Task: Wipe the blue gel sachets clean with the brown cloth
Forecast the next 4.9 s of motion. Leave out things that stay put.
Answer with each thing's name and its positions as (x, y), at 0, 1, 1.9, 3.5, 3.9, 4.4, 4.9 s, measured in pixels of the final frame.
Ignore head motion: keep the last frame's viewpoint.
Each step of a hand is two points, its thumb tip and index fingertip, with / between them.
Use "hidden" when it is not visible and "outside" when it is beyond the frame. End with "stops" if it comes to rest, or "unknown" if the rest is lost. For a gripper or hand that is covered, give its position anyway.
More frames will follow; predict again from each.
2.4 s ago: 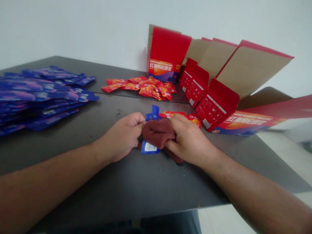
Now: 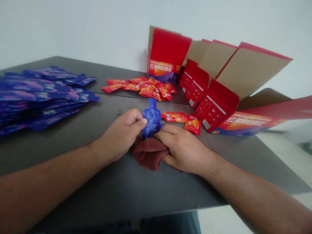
brown cloth: (150, 153) (160, 136) (161, 135) (154, 143) (153, 145) (159, 137) (159, 138)
right hand: (160, 148)/(156, 144) (167, 139)/(166, 136) (169, 139)/(165, 135) (162, 145)/(159, 142) (162, 145)/(159, 141) (168, 140)/(168, 138) (169, 138)/(168, 135)

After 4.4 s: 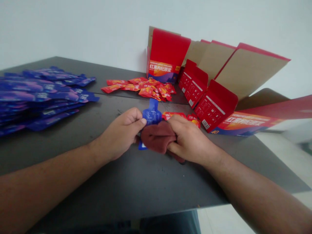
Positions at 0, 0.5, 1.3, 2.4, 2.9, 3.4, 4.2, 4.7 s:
brown cloth: (158, 137) (159, 139) (167, 125) (164, 128) (166, 127) (162, 131) (165, 128) (165, 127)
blue gel sachet: (151, 120) (153, 121) (152, 137) (151, 138) (151, 137) (149, 142) (150, 139) (151, 137)
left hand: (149, 121)/(142, 124) (151, 124)/(143, 127) (152, 126)/(146, 130) stops
right hand: (168, 140)/(167, 138) (169, 138)/(167, 135) (169, 130)/(164, 122) (169, 133)/(164, 127) (169, 132)/(166, 128) (169, 135)/(165, 129) (169, 134)/(167, 129) (169, 132)/(164, 125)

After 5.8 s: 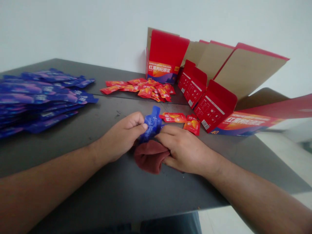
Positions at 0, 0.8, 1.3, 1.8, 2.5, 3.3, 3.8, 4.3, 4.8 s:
brown cloth: (151, 156) (151, 150) (153, 147) (152, 147) (151, 153) (148, 157) (153, 152) (155, 146) (165, 126)
blue gel sachet: (152, 127) (151, 124) (152, 123) (151, 123) (150, 125) (149, 126) (149, 124) (148, 123) (150, 139)
left hand: (148, 125)/(141, 131) (147, 124)/(140, 130) (147, 124)/(141, 129) (147, 123)/(140, 129) (146, 123)/(139, 127) (147, 123)/(140, 129) (147, 121)/(139, 125) (147, 121)/(139, 122) (151, 127)/(143, 129)
right hand: (162, 149)/(157, 146) (161, 147)/(158, 143) (162, 147)/(161, 144) (162, 146)/(160, 143) (163, 148)/(160, 146) (159, 151)/(155, 146) (163, 148)/(159, 144) (166, 144)/(163, 141) (168, 133)/(167, 129)

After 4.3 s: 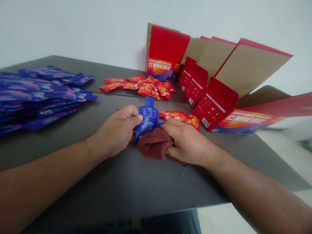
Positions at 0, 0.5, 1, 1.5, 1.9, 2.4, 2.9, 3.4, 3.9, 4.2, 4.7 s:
brown cloth: (155, 144) (165, 124) (168, 121) (161, 131) (166, 123) (167, 121) (164, 125) (159, 135) (156, 146) (165, 125) (162, 130)
blue gel sachet: (147, 121) (150, 137) (150, 136) (148, 141) (150, 138) (151, 139) (150, 139) (147, 146) (151, 127) (149, 139) (148, 143)
left hand: (146, 118)/(138, 120) (151, 125)/(143, 127) (150, 126)/(143, 128) stops
right hand: (166, 142)/(162, 139) (168, 131)/(167, 127) (168, 127)/(161, 116) (166, 136)/(161, 130) (168, 130)/(167, 125) (168, 129)/(167, 124) (168, 133)/(164, 127) (166, 140)/(163, 135) (166, 144)/(162, 140) (168, 133)/(164, 126) (167, 137)/(163, 132)

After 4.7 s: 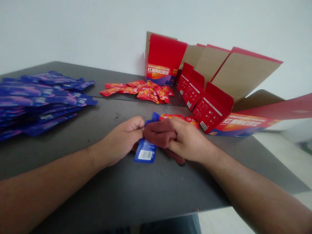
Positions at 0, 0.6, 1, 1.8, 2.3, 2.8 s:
brown cloth: (160, 134) (155, 149) (155, 150) (157, 147) (160, 135) (163, 130)
blue gel sachet: (147, 146) (151, 130) (151, 130) (152, 129) (146, 147) (148, 143)
right hand: (166, 141)/(162, 135) (166, 148)/(162, 145) (166, 149)/(161, 145) (167, 147)/(163, 144) (167, 142)/(162, 137) (167, 138)/(161, 132)

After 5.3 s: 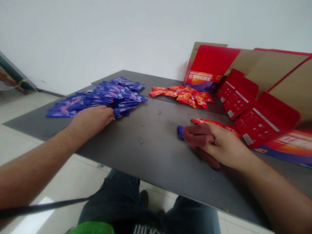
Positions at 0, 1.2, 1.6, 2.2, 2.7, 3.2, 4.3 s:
brown cloth: hidden (223, 125) (208, 129) (203, 128) (195, 139) stops
blue gel sachet: (120, 112) (181, 136) (184, 133) (192, 141) (190, 138) stops
left hand: (118, 115)/(110, 120) (185, 132)/(183, 130) (184, 126)/(181, 128) (192, 132)/(188, 131) stops

